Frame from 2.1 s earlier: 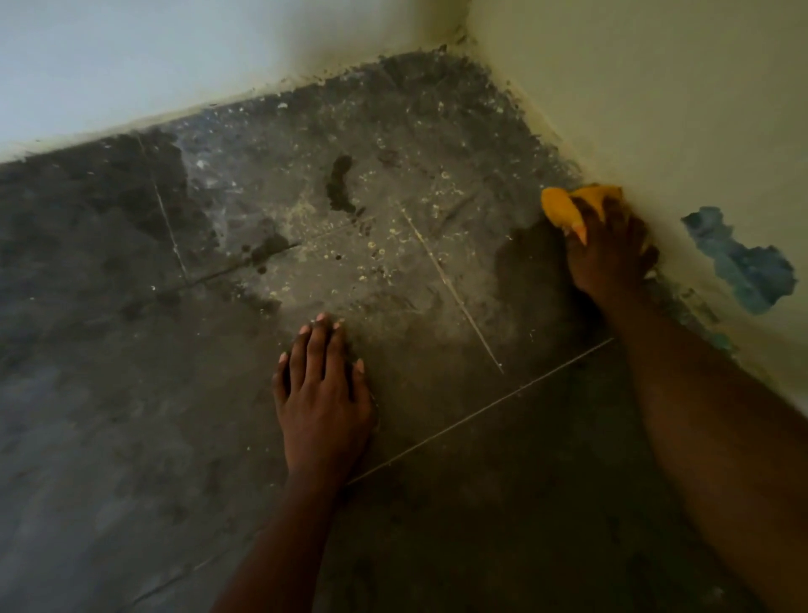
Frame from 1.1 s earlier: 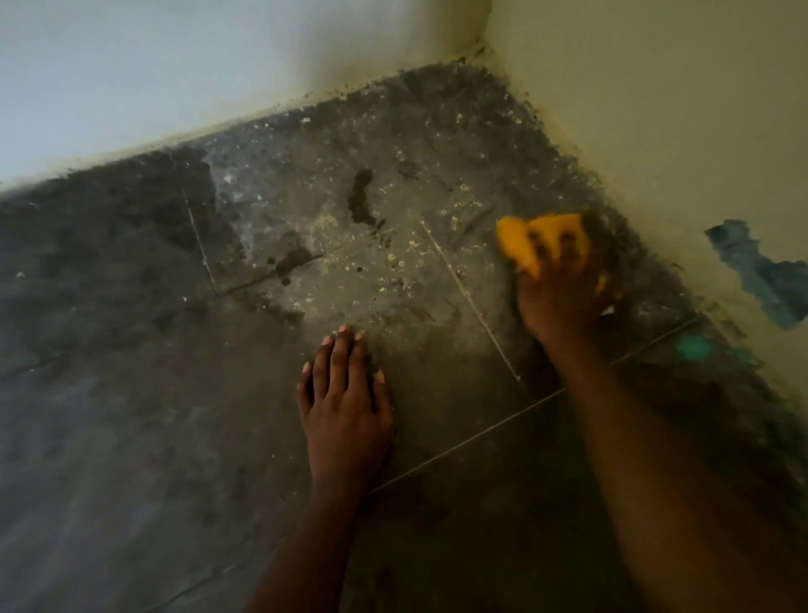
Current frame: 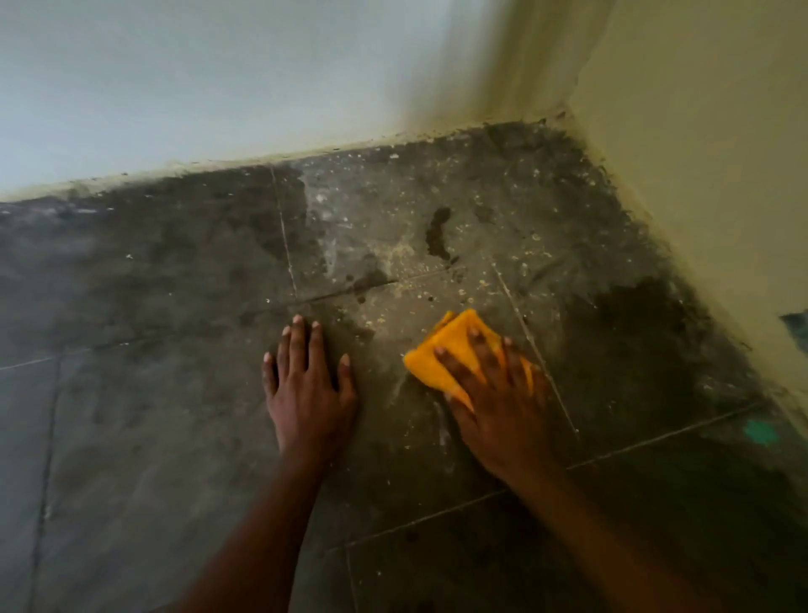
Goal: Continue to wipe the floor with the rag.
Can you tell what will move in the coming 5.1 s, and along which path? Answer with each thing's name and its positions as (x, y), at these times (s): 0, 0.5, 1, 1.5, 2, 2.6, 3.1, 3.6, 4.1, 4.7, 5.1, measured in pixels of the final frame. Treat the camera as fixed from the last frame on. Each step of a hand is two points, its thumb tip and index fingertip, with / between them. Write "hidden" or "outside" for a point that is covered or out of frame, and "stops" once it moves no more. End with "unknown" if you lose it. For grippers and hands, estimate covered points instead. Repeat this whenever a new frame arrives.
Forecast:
orange rag: (465, 359) (447, 363) (440, 333) (425, 299) (458, 277) (443, 236) (486, 249) (488, 279) (525, 262) (492, 291) (516, 239)
left hand: (343, 357)/(311, 324) (338, 361)/(310, 329) (344, 358)/(312, 322) (345, 358)/(303, 323) (343, 357)/(300, 323) (344, 361)/(305, 325) (347, 360)/(307, 322) (356, 351)/(337, 309) (355, 324)/(343, 287) (354, 316)/(342, 280) (387, 276)/(371, 255)
right hand: (451, 397)/(449, 348) (438, 408)/(427, 359) (436, 373)/(422, 328) (422, 336)/(408, 294) (445, 304)/(448, 264) (413, 257)/(427, 226) (455, 272)/(473, 239) (464, 306)/(476, 268) (494, 283)/(515, 249) (483, 335)/(473, 286) (495, 267)/(506, 235)

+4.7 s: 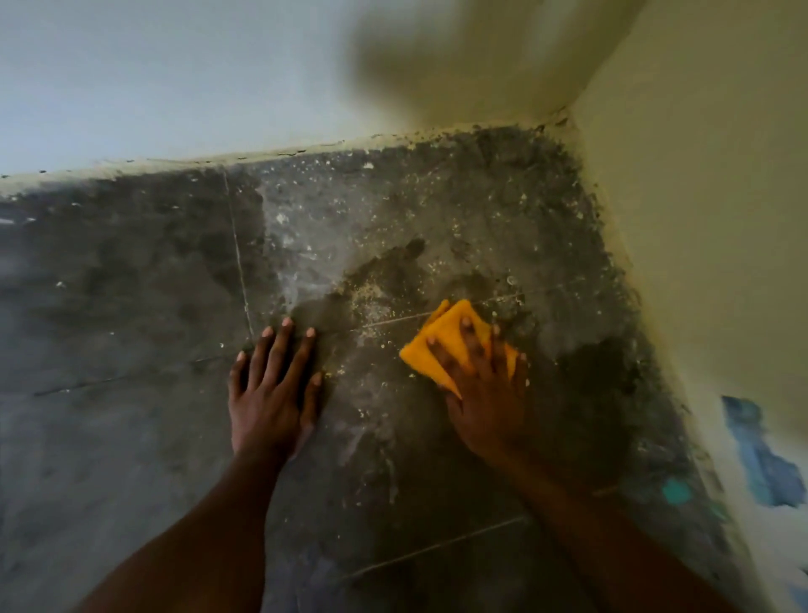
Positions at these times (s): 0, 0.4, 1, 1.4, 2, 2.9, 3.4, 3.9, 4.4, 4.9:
orange rag: (458, 346) (492, 284) (519, 274) (565, 239) (589, 265) (479, 230) (356, 235) (307, 225) (253, 209) (295, 197)
left hand: (315, 372)/(303, 328) (351, 326)/(337, 293) (354, 323)/(333, 280) (356, 321)/(333, 277) (374, 304)/(350, 261) (344, 292)/(315, 253) (241, 282)/(217, 247) (234, 282)/(214, 248) (248, 272)/(219, 239) (248, 272)/(217, 238)
right hand: (445, 390)/(440, 340) (466, 312)/(482, 276) (497, 300)/(508, 266) (542, 260)/(557, 230) (554, 278)/(578, 253) (445, 247)/(465, 219) (325, 263)/(336, 227) (287, 261)/(289, 222) (242, 243)/(231, 205) (289, 230)/(283, 196)

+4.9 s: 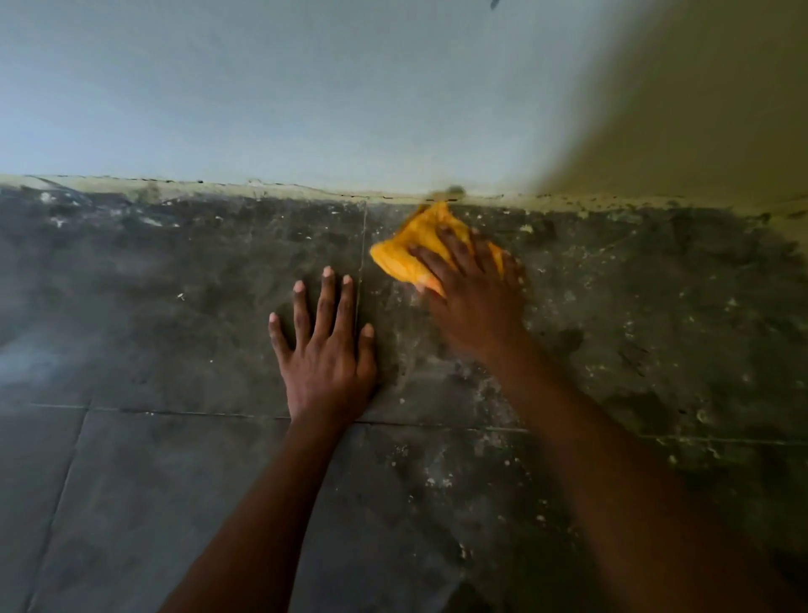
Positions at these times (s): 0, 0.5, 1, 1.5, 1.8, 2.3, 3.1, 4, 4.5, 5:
orange rag: (437, 250) (501, 271) (557, 272) (592, 303) (711, 273) (696, 304) outside (788, 315) (766, 268) (799, 307)
left hand: (365, 325)/(342, 280) (403, 327)/(382, 278) (474, 315)/(447, 263) (476, 315)/(451, 265) (544, 329)/(529, 278) (560, 332)/(534, 278) (561, 325)/(535, 274) stops
right hand: (422, 286)/(423, 246) (483, 310)/(488, 264) (535, 309)/(539, 261) (573, 344)/(574, 294) (654, 294)/(687, 261) (649, 331)/(681, 292) (789, 435)/outside (758, 345)/(777, 302) (729, 291)/(766, 256) (752, 320)/(789, 297)

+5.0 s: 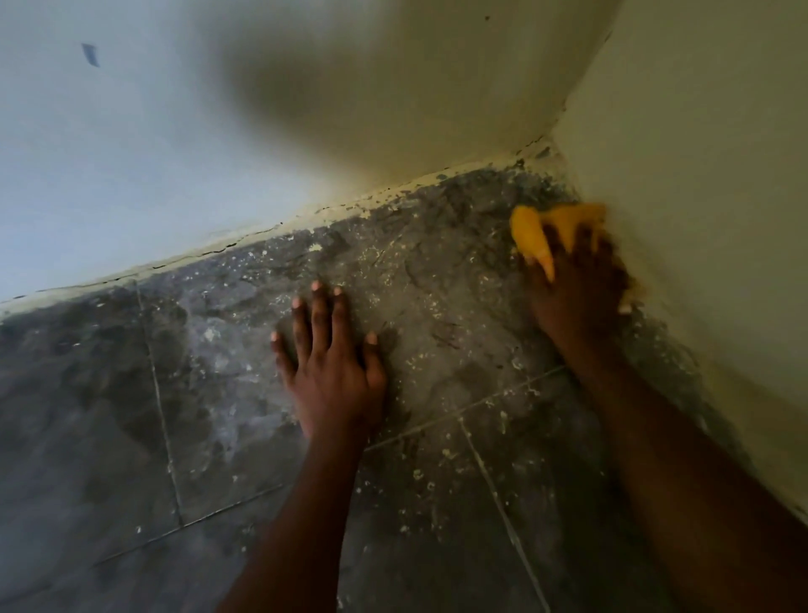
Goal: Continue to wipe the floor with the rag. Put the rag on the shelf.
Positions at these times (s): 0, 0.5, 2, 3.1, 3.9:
orange rag: (563, 238) (592, 295) hidden hidden hidden
right hand: (534, 262)/(557, 230) (562, 319)/(582, 282) unknown

